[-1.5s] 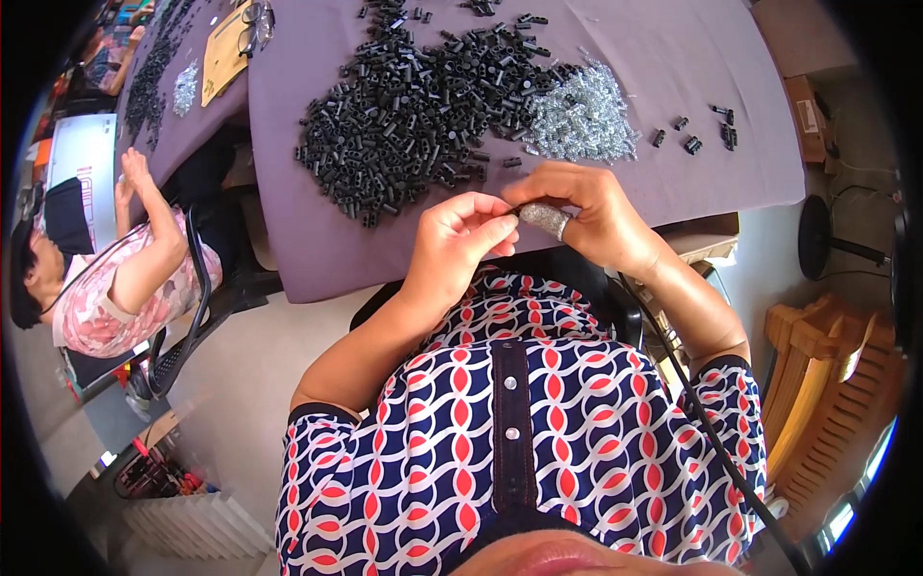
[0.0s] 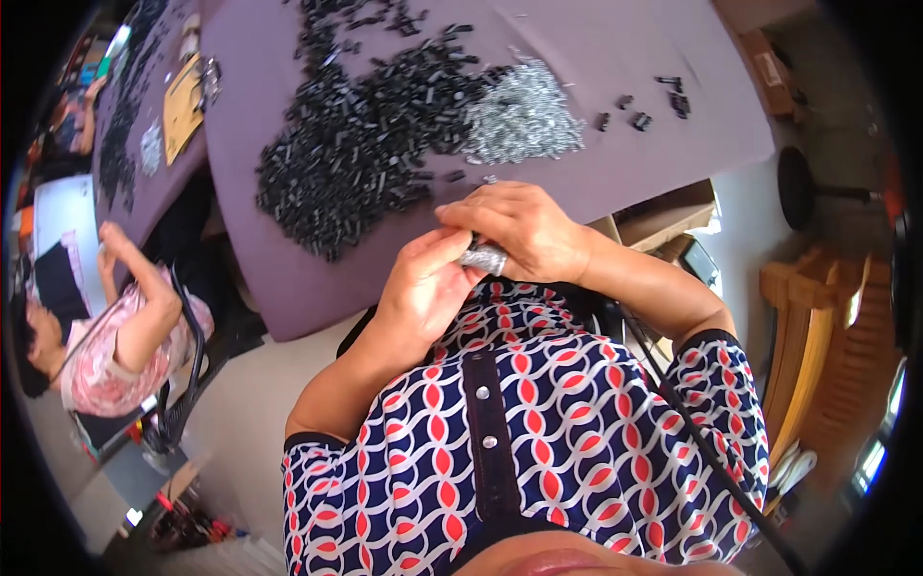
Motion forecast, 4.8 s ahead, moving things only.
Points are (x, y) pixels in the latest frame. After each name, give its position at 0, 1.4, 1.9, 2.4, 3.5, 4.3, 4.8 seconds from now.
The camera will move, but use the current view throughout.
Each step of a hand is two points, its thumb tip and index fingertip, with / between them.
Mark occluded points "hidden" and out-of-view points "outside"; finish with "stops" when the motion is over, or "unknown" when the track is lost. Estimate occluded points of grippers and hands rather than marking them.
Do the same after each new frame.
black plastic cord-lock barrel: (477, 239) hidden (656, 137) stops
black plastic cord-lock barrel: hidden (457, 182) (445, 216) (445, 218) hidden (446, 217) (449, 221)
left hand: (458, 228)/(482, 218) (454, 187)/(453, 176) (434, 224)/(445, 212) (433, 225)/(443, 211) unknown
right hand: (470, 263)/(448, 209) (629, 144)/(621, 110) (540, 218)/(504, 189) (552, 208)/(512, 181) (529, 209)/(495, 185) (538, 211)/(509, 196) (525, 201)/(507, 182)

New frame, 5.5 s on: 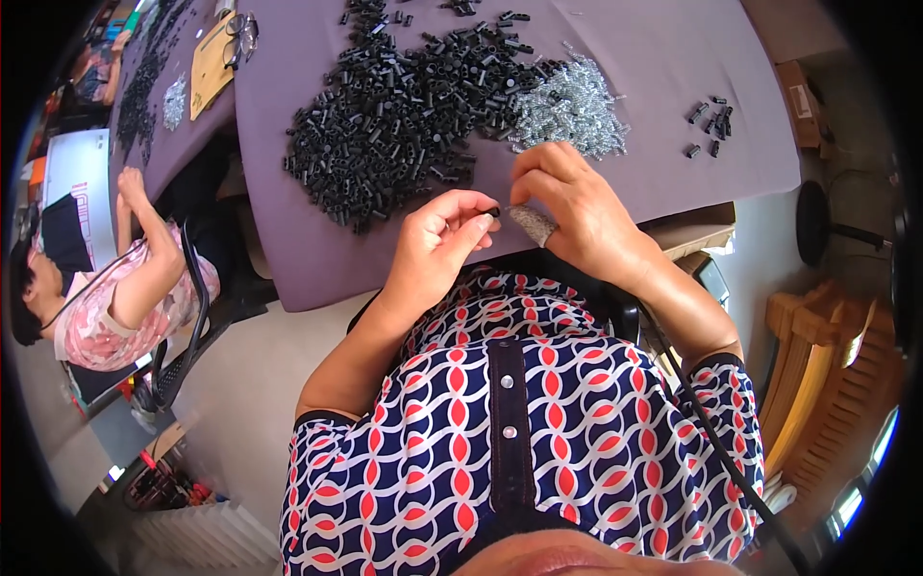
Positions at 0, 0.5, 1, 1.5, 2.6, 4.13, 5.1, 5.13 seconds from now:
black plastic cord-lock barrel: (493, 212) (506, 225) (487, 247) (462, 209) (506, 214) (513, 230) (674, 127) (674, 127)
left hand: (483, 217)/(493, 205) (497, 233)/(505, 219) (477, 253)/(487, 246) (454, 217)/(462, 211) (492, 220)/(502, 221) (499, 218)/(519, 217) (508, 192)/(518, 171) (506, 194)/(516, 173)
right hand: (551, 222)/(528, 202) (532, 236)/(528, 216) (514, 207)/(503, 188) (471, 154)/(470, 147) (526, 225)/(495, 189) (508, 251)/(497, 202) (582, 209)/(553, 171) (579, 211)/(546, 173)

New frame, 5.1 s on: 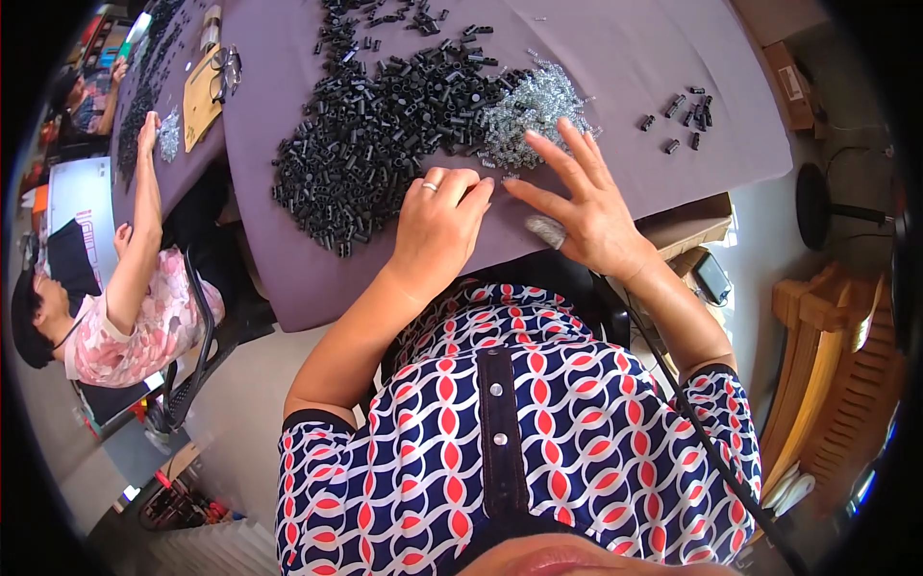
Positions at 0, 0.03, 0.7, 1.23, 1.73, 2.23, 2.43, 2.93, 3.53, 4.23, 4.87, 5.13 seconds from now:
black plastic cord-lock barrel: hidden hidden (459, 218) (459, 218) (460, 232) (466, 214) (474, 216) (485, 237) (461, 216) stops
left hand: (482, 207)/(489, 186) (481, 209)/(487, 187) (448, 226)/(456, 203) (452, 226)/(450, 214) (461, 237)/(459, 225) (457, 218)/(459, 209) (458, 218)/(461, 209) (481, 244)/(483, 232) (451, 222)/(462, 216) (454, 227)/(464, 220) (452, 224)/(462, 216) (448, 222)/(458, 216)
right hand: (557, 217)/(522, 182) (554, 219)/(515, 185) (700, 144)/(692, 118) (533, 194)/(504, 177) (520, 206)/(508, 192) (506, 234)/(502, 221) (502, 237)/(499, 223) (499, 241)/(497, 229) (493, 171)/(482, 156) (480, 165)/(462, 153) (440, 177)/(432, 164) (481, 189)/(457, 168)

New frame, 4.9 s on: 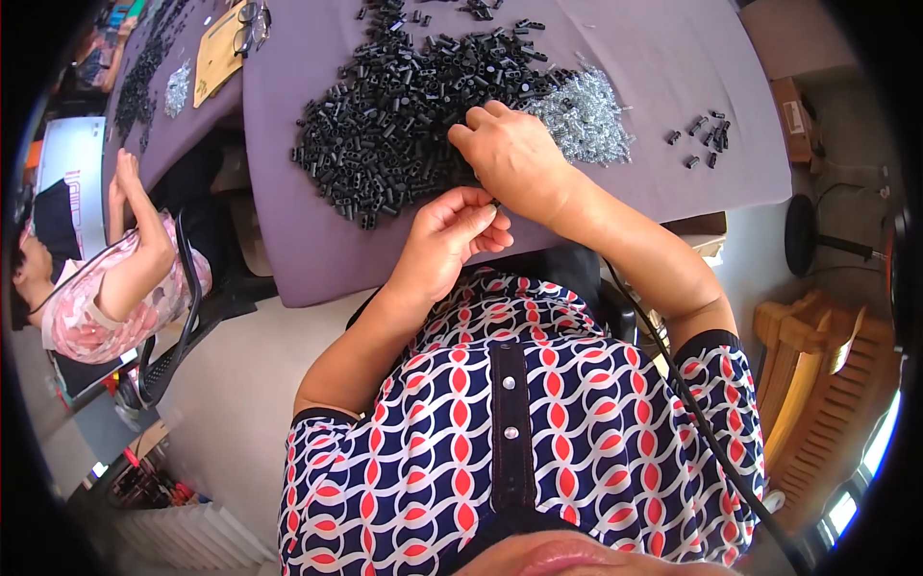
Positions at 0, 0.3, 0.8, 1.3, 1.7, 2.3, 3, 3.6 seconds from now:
black plastic cord-lock barrel: (495, 204) (492, 200) (519, 213) (525, 224) (523, 219) (528, 194) (540, 222) (588, 193)
left hand: (486, 208)/(494, 201) (482, 205)/(491, 200) (506, 219)/(510, 211) (512, 229)/(517, 220) (518, 226)/(522, 224) (508, 199)/(516, 194) (513, 217)/(532, 217) (500, 204)/(503, 185)
right hand: (475, 160)/(470, 145) (522, 176)/(503, 151) (548, 220)/(533, 206) (570, 237)/(533, 216) (536, 231)/(526, 218) (532, 223)/(519, 159) (516, 255)/(507, 196) (573, 198)/(577, 156)

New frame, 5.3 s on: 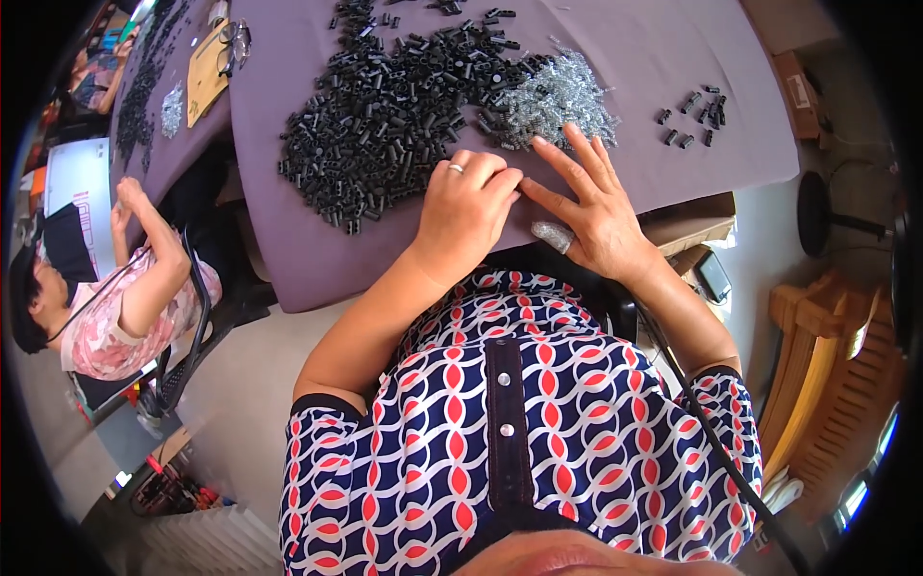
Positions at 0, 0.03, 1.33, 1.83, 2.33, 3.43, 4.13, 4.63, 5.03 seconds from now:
black plastic cord-lock barrel: hidden hidden hidden hidden hidden (456, 177) (499, 190) (503, 191) (498, 196)
small metal spring: hidden hidden hidden (514, 168) (522, 152) (529, 176) (515, 189) (512, 192) hidden
left hand: (511, 195)/(517, 174) (510, 193)/(517, 174) (494, 182)/(496, 175) (505, 174)/(507, 161) (512, 155)/(508, 151) (453, 182)/(451, 175) (495, 201)/(501, 182) (490, 191)/(491, 180) (489, 202)/(493, 187)
right hand: (569, 217)/(531, 180) (567, 221)/(532, 182) (535, 185)/(511, 164) (539, 176)/(521, 160) (542, 168)/(533, 147) (550, 188)/(541, 169) (532, 202)/(528, 183) (527, 204)/(523, 188) (525, 207)/(521, 190)

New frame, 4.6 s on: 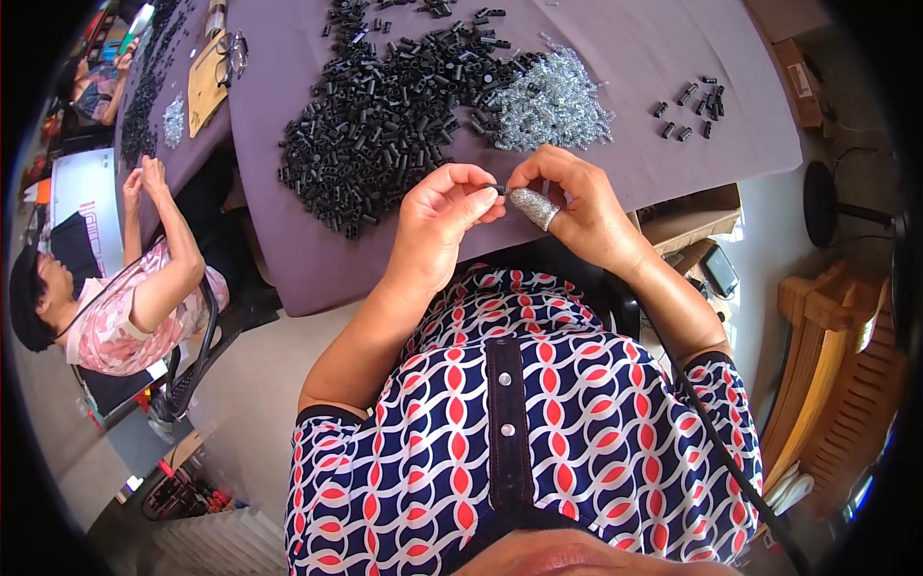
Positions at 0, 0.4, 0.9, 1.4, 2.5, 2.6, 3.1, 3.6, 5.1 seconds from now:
black plastic cord-lock barrel: (499, 190) (494, 195) (498, 232) (465, 216) (470, 215) (469, 213) (462, 210) (486, 219) (504, 230)
left hand: (485, 191)/(486, 180) (486, 202)/(489, 187) (494, 239)/(500, 227) (461, 225)/(463, 212) (466, 225)/(469, 215) (465, 224)/(468, 214) (461, 219)/(462, 209) (483, 228)/(484, 216) (500, 236)/(502, 228)
right hand: (523, 202)/(518, 186) (521, 206)/(516, 189) (516, 232)/(516, 217) (482, 151)/(461, 134) (455, 142)/(447, 136) (454, 141)/(446, 134) (471, 164)/(464, 150) (520, 217)/(500, 208) (525, 238)/(513, 216)

